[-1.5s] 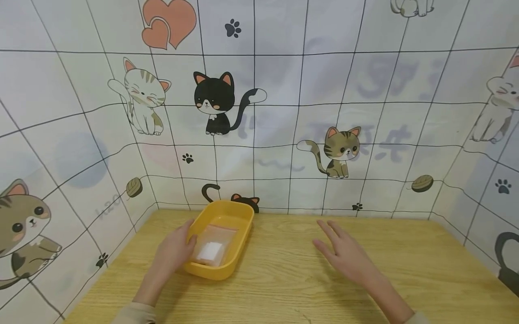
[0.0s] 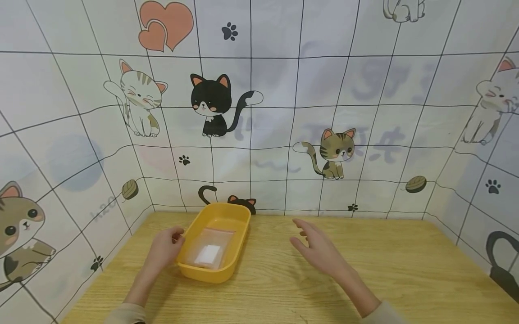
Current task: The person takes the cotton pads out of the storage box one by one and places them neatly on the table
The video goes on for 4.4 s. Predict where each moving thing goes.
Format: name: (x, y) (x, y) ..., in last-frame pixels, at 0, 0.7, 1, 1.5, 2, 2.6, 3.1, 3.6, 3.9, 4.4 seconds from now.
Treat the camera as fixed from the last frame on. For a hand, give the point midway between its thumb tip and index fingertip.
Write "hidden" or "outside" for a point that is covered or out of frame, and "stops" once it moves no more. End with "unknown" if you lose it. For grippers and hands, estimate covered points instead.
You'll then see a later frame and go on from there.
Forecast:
right hand: (294, 229) (276, 227) (274, 226) (261, 226) (252, 227) (242, 234) (233, 239) (229, 248) stops

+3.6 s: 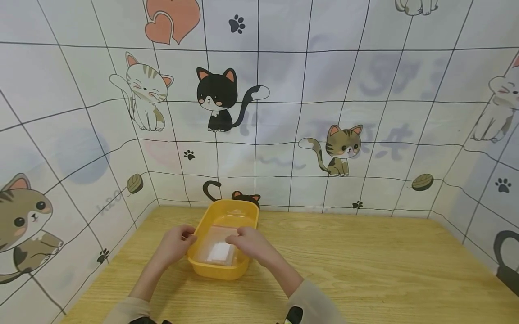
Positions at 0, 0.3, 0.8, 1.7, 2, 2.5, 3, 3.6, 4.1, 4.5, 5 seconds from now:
clear zip bag with white cotton pad: (221, 247) (221, 247) (221, 247) (217, 243) (217, 242) (216, 241) (218, 239) (219, 238) (222, 239) (222, 240) (229, 239)
right hand: (235, 244) (233, 243) (231, 244) (237, 236) (234, 236) (229, 235) (229, 230) (231, 229) (235, 231) (235, 233) (243, 231)

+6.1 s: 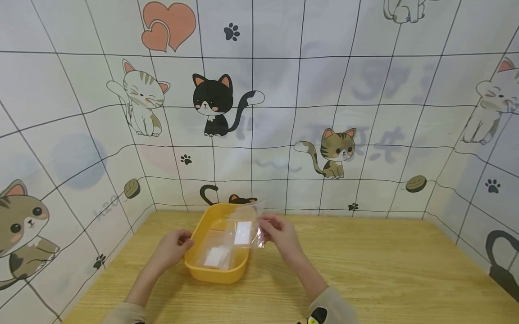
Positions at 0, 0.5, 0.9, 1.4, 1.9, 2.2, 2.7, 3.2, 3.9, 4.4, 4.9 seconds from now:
clear zip bag with white cotton pad: (246, 228) (260, 224) (270, 222) (278, 226) (280, 232) (280, 236) (279, 237) stops
right hand: (262, 222) (276, 218) (284, 217) (292, 220) (293, 225) (292, 229) (292, 231) (291, 232) (296, 232) (295, 230) (288, 221)

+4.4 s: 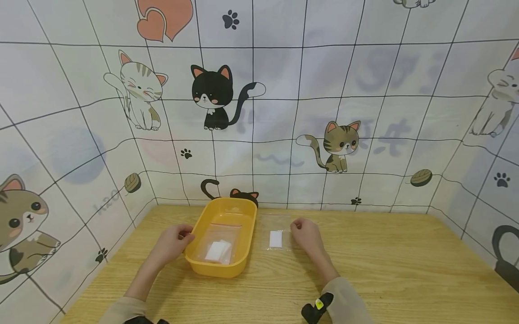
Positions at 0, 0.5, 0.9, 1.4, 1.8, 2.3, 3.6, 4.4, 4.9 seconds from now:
right hand: (297, 226) (290, 216) (279, 214) (262, 214) (253, 219) (242, 225) (233, 234) stops

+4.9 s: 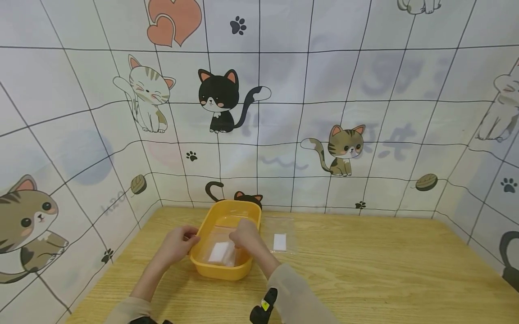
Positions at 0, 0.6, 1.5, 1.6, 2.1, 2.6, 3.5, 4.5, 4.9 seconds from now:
clear zip bag with white cotton pad: (221, 246) (219, 244) (220, 241) (220, 241) (223, 239) (228, 235) (239, 231) (265, 219) (276, 217)
right hand: (238, 238) (237, 237) (233, 229) (233, 228) (237, 226) (242, 223) (255, 221) (283, 208) (292, 207)

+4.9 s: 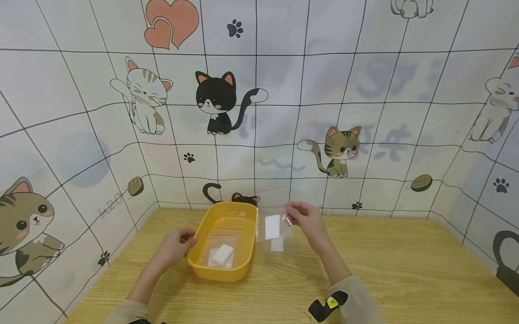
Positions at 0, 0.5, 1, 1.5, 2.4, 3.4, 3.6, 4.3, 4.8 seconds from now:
clear zip bag with white cotton pad: (273, 218) (285, 220) (296, 223) (304, 228) (309, 232) (308, 235) stops
right hand: (290, 208) (301, 208) (312, 211) (318, 216) (325, 220) (327, 229) stops

